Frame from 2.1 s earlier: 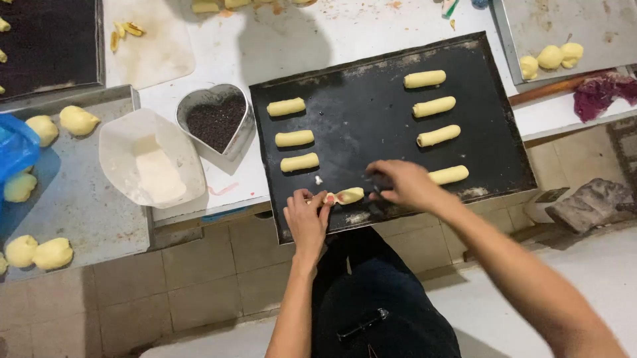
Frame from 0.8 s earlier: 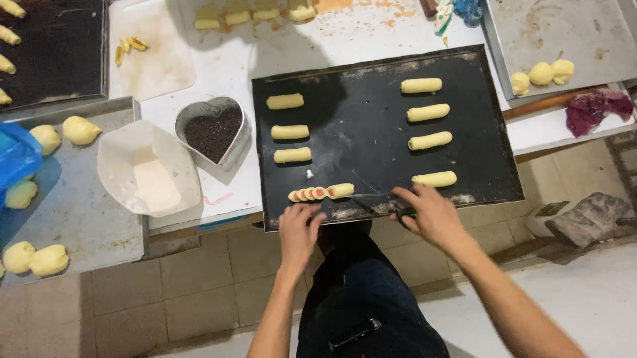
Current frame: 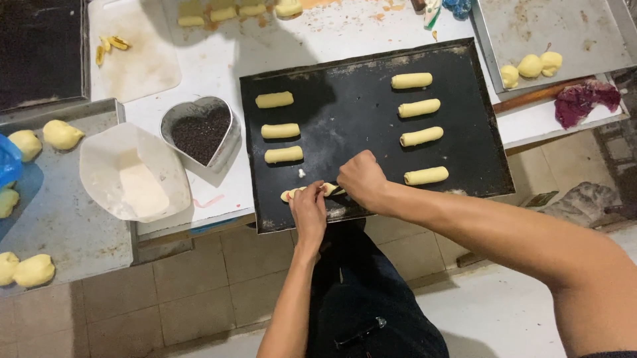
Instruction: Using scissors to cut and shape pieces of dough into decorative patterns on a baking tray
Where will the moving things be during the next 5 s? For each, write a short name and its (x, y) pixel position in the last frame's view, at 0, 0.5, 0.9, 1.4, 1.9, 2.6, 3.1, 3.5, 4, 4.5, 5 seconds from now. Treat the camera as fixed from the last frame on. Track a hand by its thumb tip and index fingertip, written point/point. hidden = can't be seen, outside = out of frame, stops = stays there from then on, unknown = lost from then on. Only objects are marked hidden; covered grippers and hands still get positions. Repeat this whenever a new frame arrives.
black-handled scissors: (339, 189) (379, 175) (324, 187) (352, 182) (354, 181) (356, 182) (346, 184) (331, 186) (353, 178) (349, 177) (357, 180)
sausage-filled dough roll: (312, 192) (319, 188) (322, 188) (322, 186) (318, 191) (317, 191) (321, 188) (330, 186) (332, 186) (324, 184) (319, 187)
left hand: (325, 192)/(324, 183) (327, 193)/(321, 186) (318, 195)/(314, 194) (319, 188)/(313, 189) (333, 196)/(333, 194) (345, 194)/(340, 180) (332, 192)/(324, 200) (326, 192)/(319, 199) (331, 191)/(327, 187) stops
right hand: (360, 177)/(364, 185) (392, 177)/(385, 153) (348, 201)/(334, 171) (347, 197)/(344, 164) (375, 180)/(371, 174) (376, 174)/(380, 180) (362, 201)/(350, 169) (353, 199)/(340, 173) (377, 166)/(376, 170) (369, 164)/(373, 169) (374, 166)/(378, 167)

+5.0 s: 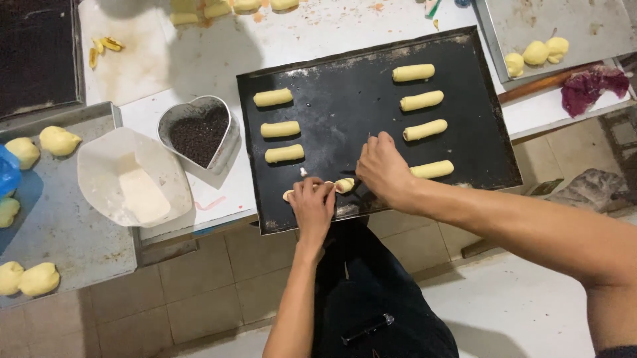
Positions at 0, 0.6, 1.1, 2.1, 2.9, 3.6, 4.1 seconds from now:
black-handled scissors: (359, 180) (355, 184) (382, 165) (362, 177) (373, 179) (372, 178) (406, 174)
left hand: (334, 192)/(332, 191) (337, 189)/(342, 183) (352, 194)/(343, 183) (337, 187)/(332, 187) (350, 184)/(350, 184) (361, 190)/(357, 177) (348, 186)/(342, 178)
right hand: (377, 164)/(380, 166) (378, 167)/(383, 178) (405, 162)/(402, 157) (354, 193)/(352, 163) (394, 166)/(400, 169) (392, 169)/(397, 176) (422, 184)/(413, 162)

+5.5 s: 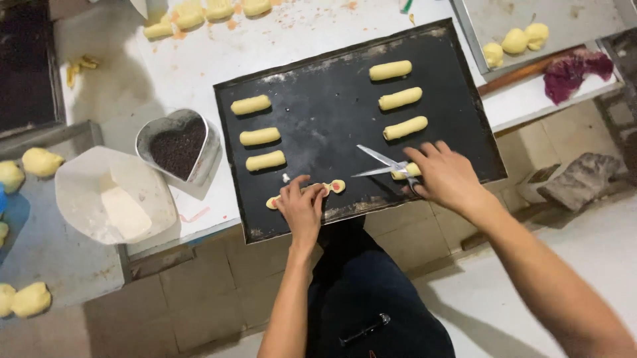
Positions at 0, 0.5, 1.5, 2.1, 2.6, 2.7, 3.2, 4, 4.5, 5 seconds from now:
black-handled scissors: (397, 167) (403, 210) (417, 219) (411, 217) (491, 178) (504, 166) (523, 130) (504, 105) (496, 105) (496, 105)
left hand: (322, 190)/(321, 190) (326, 197)/(316, 182) (286, 219)/(269, 199) (317, 221)/(300, 189) (300, 241)/(298, 227) (308, 239)/(310, 227) (340, 190)/(331, 178) (338, 179)/(326, 183) (347, 173)/(336, 182) (328, 189)/(327, 187)
right hand: (416, 189)/(407, 153) (398, 231)/(407, 199) (410, 242)/(419, 208) (401, 240)/(415, 202) (494, 206)/(494, 188) (501, 192)/(515, 170) (524, 142)/(539, 137) (497, 114)/(515, 102) (386, 166)/(376, 161) (336, 177)/(333, 176)

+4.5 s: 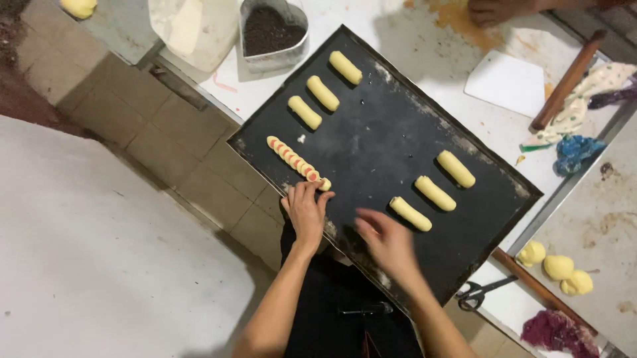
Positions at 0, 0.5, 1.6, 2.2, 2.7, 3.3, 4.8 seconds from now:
sausage-filled dough roll: (298, 163) (294, 160) (292, 161) (279, 151) (279, 151) (279, 151) (290, 155)
left hand: (335, 192)/(321, 188) (310, 185)/(312, 183) (313, 185)/(304, 186) (265, 184)/(245, 176) (275, 189)/(264, 176) (272, 164)/(280, 150) (304, 179)/(308, 167)
right hand: (358, 222)/(358, 211) (326, 185)/(326, 182) (315, 177)/(314, 175) (295, 197)/(289, 169) (273, 181)/(269, 151) (317, 187)/(320, 170) (449, 308)/(459, 310)

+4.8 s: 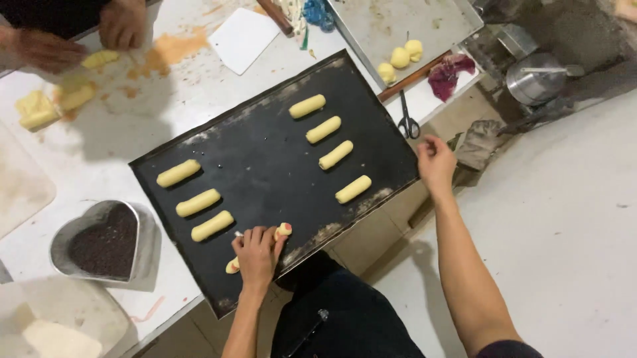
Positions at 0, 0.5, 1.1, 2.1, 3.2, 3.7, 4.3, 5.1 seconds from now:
black-handled scissors: (407, 117) (413, 119) (382, 168) (248, 215) (235, 224) (215, 240) (243, 207) (233, 227)
sausage-filled dough roll: (212, 226) (212, 226) (212, 226) (212, 226) (225, 236) (232, 231) (223, 231) (218, 236)
left hand: (286, 238)/(275, 231) (263, 262)/(242, 237) (250, 257)/(240, 249) (198, 247)/(191, 236) (204, 250)/(204, 243) (210, 246)/(213, 244) (198, 242)/(199, 240) (219, 239)/(218, 229)
right hand: (422, 145)/(425, 138) (414, 134)/(417, 125) (373, 170)/(383, 152) (267, 222)/(247, 199) (266, 213)/(262, 205) (246, 241)/(217, 225) (268, 212)/(245, 196) (257, 211)/(263, 217)

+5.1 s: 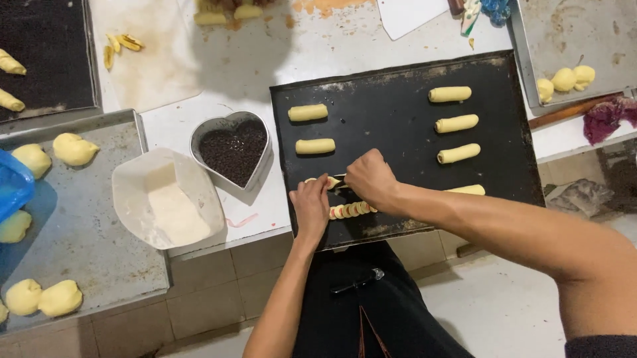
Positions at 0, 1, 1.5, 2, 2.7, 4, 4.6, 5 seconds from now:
black-handled scissors: (341, 180) (330, 179) (366, 172) (354, 176) (386, 162) (371, 173) (356, 176) (388, 165)
sausage-filled dough roll: (325, 183) (339, 181) (340, 178) (334, 181) (339, 179) stops
left hand: (327, 186)/(328, 177) (319, 185)/(316, 185) (336, 179)/(336, 183) (336, 183)/(337, 180) (345, 187)/(339, 175) (343, 180)/(342, 181) (356, 184)/(350, 164) (340, 180)/(335, 174)
right hand: (368, 175)/(371, 183) (350, 193)/(340, 167) (386, 175)/(379, 163) (378, 171)/(380, 170) (404, 183)/(397, 150) (391, 173)/(387, 168) (378, 178)/(382, 182) (396, 178)/(387, 152)

